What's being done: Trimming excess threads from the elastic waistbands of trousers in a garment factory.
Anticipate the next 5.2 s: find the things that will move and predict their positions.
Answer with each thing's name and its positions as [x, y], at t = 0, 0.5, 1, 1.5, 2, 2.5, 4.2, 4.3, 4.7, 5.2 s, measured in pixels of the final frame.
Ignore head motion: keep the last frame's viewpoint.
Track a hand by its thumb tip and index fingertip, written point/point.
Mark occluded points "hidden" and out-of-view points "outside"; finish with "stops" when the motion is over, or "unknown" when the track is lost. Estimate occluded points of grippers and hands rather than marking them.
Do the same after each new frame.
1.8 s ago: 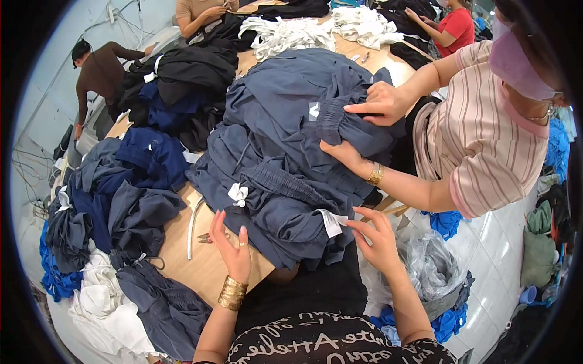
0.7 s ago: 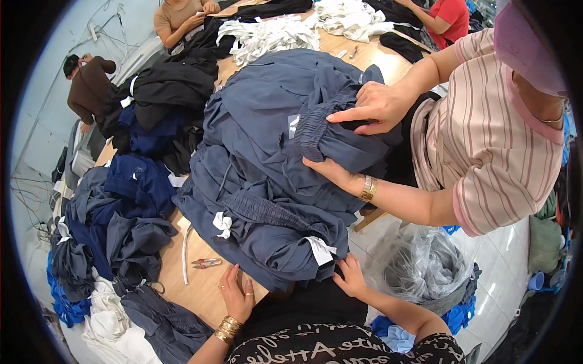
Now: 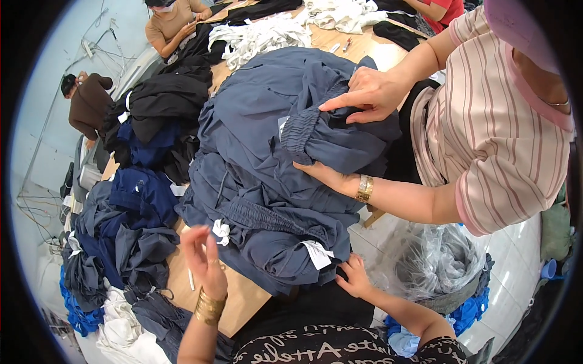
left hand: [212, 241]/[205, 230] [285, 123]/[278, 108] [314, 127]/[299, 111] [307, 129]/[301, 114] [307, 129]/[302, 114] [305, 128]/[299, 116] [303, 133]/[305, 111] [304, 133]/[306, 112] [308, 132]/[310, 110] [311, 128]/[316, 107]

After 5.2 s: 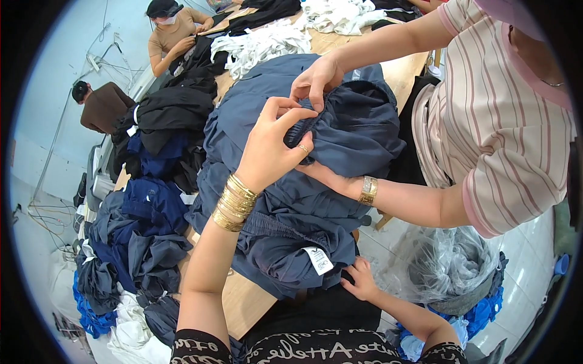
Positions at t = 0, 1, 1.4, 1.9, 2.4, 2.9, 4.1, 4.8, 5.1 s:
left hand: [308, 136]/[311, 115] [312, 132]/[319, 111] [313, 133]/[320, 112] [319, 136]/[313, 109] [294, 143]/[286, 126] [299, 157]/[287, 142] [228, 242]/[226, 233] [187, 274]/[187, 269] [193, 289]/[193, 284]
right hand: [341, 282]/[343, 269] [330, 99]/[330, 105] [325, 99]/[331, 106] [328, 101]/[333, 107] [328, 96]/[334, 103] [328, 94]/[332, 99] [339, 80]/[336, 85] [230, 281]/[218, 269] [230, 279]/[233, 277]

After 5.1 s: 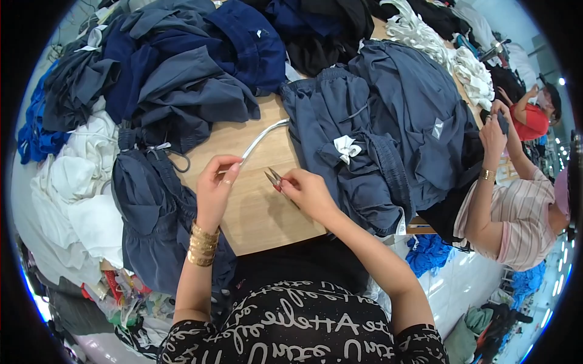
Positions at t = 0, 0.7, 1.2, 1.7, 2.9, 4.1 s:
red-handled thread snips: [275, 180] [419, 173] [442, 167] [402, 196] [428, 242] [413, 243]
grey trousers with white tie and label: [369, 182] [372, 190] [359, 193] [359, 205] [368, 215] [372, 227]
left hand: [239, 166]/[241, 161] [341, 173]/[340, 148] [341, 153]/[341, 142] [359, 193]/[359, 157] [373, 192]/[367, 198] [391, 220]/[392, 215]
right hand: [285, 182]/[286, 181] [407, 171]/[410, 163] [418, 161]/[430, 147] [378, 175]/[379, 173] [415, 216]/[423, 211] [398, 224]/[411, 223]

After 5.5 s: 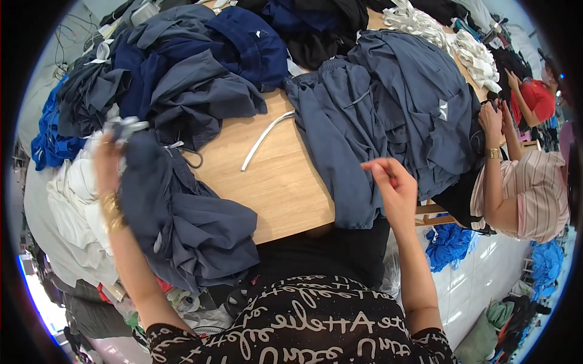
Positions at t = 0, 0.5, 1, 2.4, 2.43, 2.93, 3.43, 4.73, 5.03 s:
red-handled thread snips: [392, 177] [323, 136] [411, 102] [385, 174] [385, 177] [400, 212] [389, 215] [412, 167] [439, 129]
grey trousers with white tie: [342, 132] [347, 127] [366, 137] [351, 194] [352, 195] [359, 199] [361, 204] [199, 213] [204, 207]
left hand: [114, 140]/[115, 134] [132, 127]/[135, 127] [302, 171]/[288, 144] [312, 159]/[308, 146] [313, 161]/[311, 150] [325, 184]/[329, 162] [344, 191]/[347, 172] [134, 137]/[136, 135] [132, 116]/[133, 107]
right hand: [377, 164]/[371, 165] [323, 137]/[332, 127] [392, 102]/[389, 103] [373, 175]/[380, 156] [372, 177]/[378, 157] [384, 213]/[388, 197] [366, 213]/[374, 199] [403, 155]/[399, 156] [429, 116]/[426, 115]

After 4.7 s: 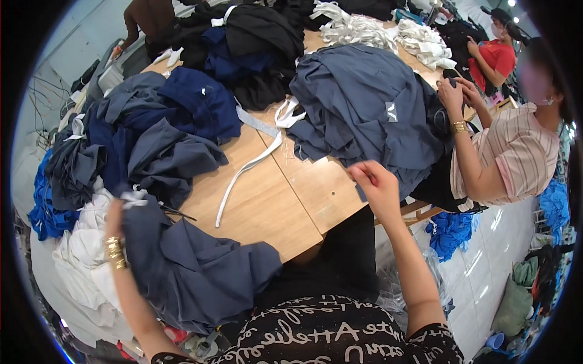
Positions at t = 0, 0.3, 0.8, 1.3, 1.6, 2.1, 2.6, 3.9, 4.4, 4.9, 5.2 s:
red-handled thread snips: [368, 177] [386, 132] [252, 272] [339, 87] [338, 72] [336, 233] [362, 200] [357, 211] [317, 223] [329, 176] [343, 182]
grey trousers with white tie: [191, 264] [193, 257] [179, 247] stops
grey trousers with drawstring: [346, 100] [346, 100] [346, 100] [343, 100] [341, 96] [305, 170] [305, 190] [307, 192] [305, 189] [297, 186] [297, 188]
left hand: [121, 204]/[121, 201] [114, 185]/[114, 176] [127, 187]/[114, 181] [149, 205]/[136, 194] [190, 214]/[201, 194] [264, 172]/[279, 174] [294, 252]/[302, 251] [268, 221]/[271, 215] [285, 229]/[280, 224] [301, 217]/[287, 198] [307, 222]/[294, 188]
right hand: [356, 169]/[353, 170] [371, 122]/[369, 122] [249, 268]/[228, 266] [334, 87]/[342, 81] [323, 82]/[324, 84] [326, 248]/[326, 244] [350, 198]/[351, 193] [350, 210]/[357, 214] [319, 223]/[312, 213] [313, 185]/[307, 184] [325, 194]/[319, 196]

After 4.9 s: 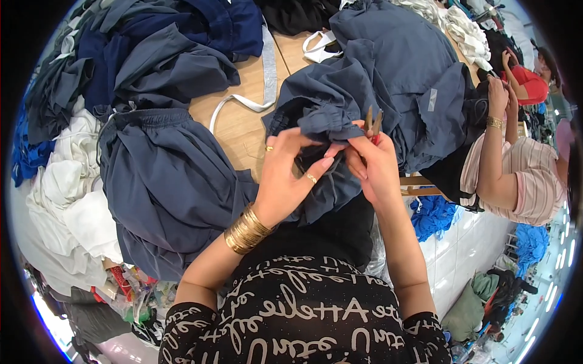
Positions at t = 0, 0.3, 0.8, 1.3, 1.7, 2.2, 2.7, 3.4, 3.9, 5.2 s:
red-handled thread snips: [373, 128] [388, 139] [356, 201] [359, 193] [331, 209] [327, 206] [321, 196] [360, 182] [383, 172] [381, 198]
grey trousers with drawstring: [328, 127] [328, 130] [322, 136] [319, 138] [317, 140] [318, 142] [317, 142] [318, 143] [328, 138] [338, 148]
left hand: [325, 166]/[313, 139] [331, 172]/[325, 129] [319, 151]/[316, 161] [315, 175]/[314, 176] [311, 182]/[312, 184] [310, 186]/[311, 188] [308, 189]/[307, 189] [303, 197]/[314, 202] [316, 158]/[324, 165] [345, 185]/[334, 181]
right hand: [351, 132]/[344, 129] [364, 147]/[356, 147] [354, 207]/[344, 195] [341, 194]/[338, 186] [331, 188]/[316, 211] [326, 189]/[318, 209] [322, 186]/[316, 207] [341, 182]/[340, 180] [359, 157]/[368, 150] [353, 177]/[360, 164]

